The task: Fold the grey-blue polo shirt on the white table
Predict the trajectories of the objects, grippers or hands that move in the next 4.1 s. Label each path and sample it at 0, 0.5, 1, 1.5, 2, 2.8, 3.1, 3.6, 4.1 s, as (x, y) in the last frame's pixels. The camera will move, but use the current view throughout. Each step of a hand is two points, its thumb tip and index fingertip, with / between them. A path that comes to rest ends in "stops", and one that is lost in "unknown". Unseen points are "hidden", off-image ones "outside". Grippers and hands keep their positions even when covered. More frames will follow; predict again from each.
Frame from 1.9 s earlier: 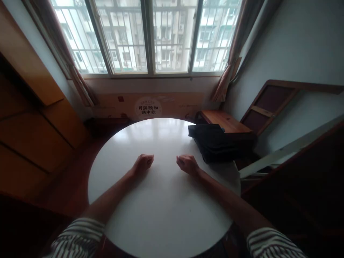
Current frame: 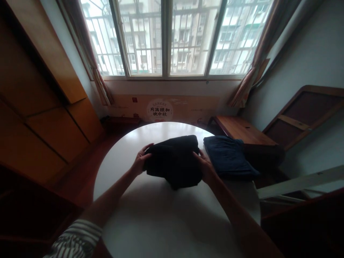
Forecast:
grey-blue polo shirt: hidden hidden hidden hidden (232, 159) (212, 145) (173, 170) (171, 154) (148, 151)
plain black garment: (173, 161) (171, 166) (179, 162) (188, 158) stops
navy blue garment: (228, 157) (228, 157) (228, 157) (230, 148) (181, 165) (179, 138) stops
black garment with white stripes: hidden hidden hidden hidden hidden (266, 175) (266, 175) (229, 160) (222, 156)
left hand: (155, 153)/(156, 146) (168, 170)/(170, 167) unknown
right hand: (192, 153)/(191, 150) (191, 158)/(191, 161) (200, 153)/(201, 154) (214, 148)/(213, 144) (191, 156)/(190, 160) (216, 147)/(210, 146) (188, 167)/(186, 168) (216, 157)/(226, 156) (216, 147)/(211, 145)

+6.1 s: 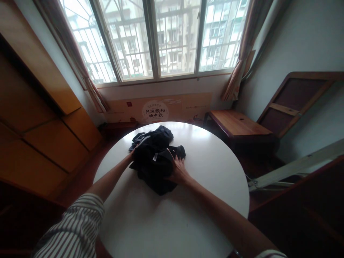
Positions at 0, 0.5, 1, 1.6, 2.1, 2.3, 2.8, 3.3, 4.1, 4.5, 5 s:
grey-blue polo shirt: hidden hidden hidden hidden (132, 165) (132, 170) (147, 172) (130, 153) (130, 139) stops
navy blue garment: (164, 133) hidden hidden hidden hidden (170, 142) (168, 141) (146, 135) (145, 129) stops
black garment with white stripes: hidden (169, 153) (174, 159) (163, 156) (165, 163) (163, 181) (159, 190) (142, 163) (136, 148) (127, 154) (127, 154)

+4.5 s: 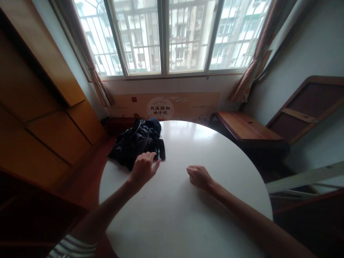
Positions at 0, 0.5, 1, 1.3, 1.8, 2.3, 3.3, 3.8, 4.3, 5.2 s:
left hand: (159, 160)/(155, 155) (169, 164)/(163, 153) (166, 163)/(166, 163) (165, 164)/(154, 163) (159, 159)/(148, 158) (157, 157)/(148, 157) (157, 152)/(149, 155) (156, 155)/(151, 155) (159, 158)/(152, 157) (177, 185)/(175, 165)
right hand: (192, 173)/(190, 176) (204, 163)/(203, 165) (206, 162)/(205, 164) (204, 163)/(204, 165) (199, 153)/(199, 156) (208, 148)/(210, 158) (202, 153)/(212, 160) (205, 151)/(204, 154) (203, 151)/(203, 152) (189, 186)/(190, 164)

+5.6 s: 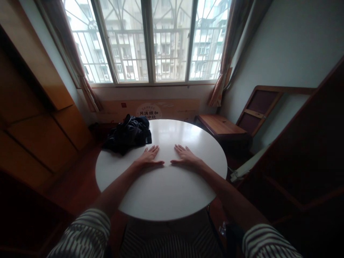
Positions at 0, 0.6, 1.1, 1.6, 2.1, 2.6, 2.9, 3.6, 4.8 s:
grey-blue polo shirt: (128, 128) (128, 128) (128, 128) (128, 128) (144, 139) (163, 153) (162, 153) (161, 158) hidden
right hand: (171, 162)/(173, 147) (170, 160)/(173, 147) (170, 160)/(174, 147) (178, 150)/(178, 152) (176, 149)/(178, 152) (176, 156)/(173, 148) (176, 153)/(173, 147) (183, 144)/(182, 142) unknown

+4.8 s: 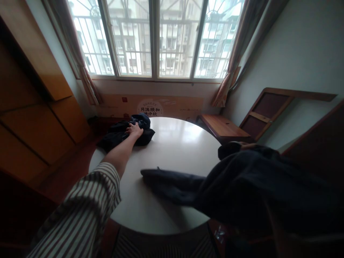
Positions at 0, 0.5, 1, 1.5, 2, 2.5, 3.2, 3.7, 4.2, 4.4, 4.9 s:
grey-blue polo shirt: hidden hidden (180, 159) (181, 158) (174, 142) (170, 154) (158, 158) (161, 169) (164, 175) (164, 175) (168, 175)
left hand: (145, 129)/(138, 124) (146, 131)/(136, 124) (164, 117)/(165, 118) (166, 145)/(166, 143) unknown

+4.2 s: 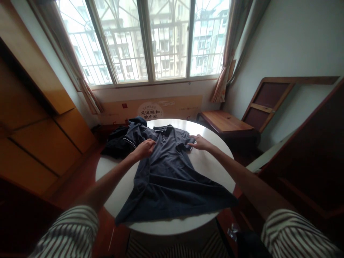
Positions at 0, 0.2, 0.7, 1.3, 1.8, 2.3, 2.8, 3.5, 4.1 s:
grey-blue polo shirt: (168, 176) (168, 176) (172, 175) (175, 168) (175, 168) (176, 166) (176, 165) (175, 168) (173, 169)
left hand: (155, 146)/(157, 146) (166, 151)/(166, 145) (165, 149)/(166, 145) (168, 135)/(165, 133) (170, 138)/(170, 138) (150, 210)/(156, 199) (135, 192)/(140, 193) (111, 206)/(108, 215) (140, 166)/(132, 174)
right hand: (190, 145)/(189, 139) (193, 144)/(190, 141) (195, 139)/(193, 136) (175, 137)/(175, 134) (169, 176)/(167, 162) (222, 203)/(206, 199) (234, 193)/(219, 191) (226, 195)/(221, 193) (198, 159)/(201, 165)

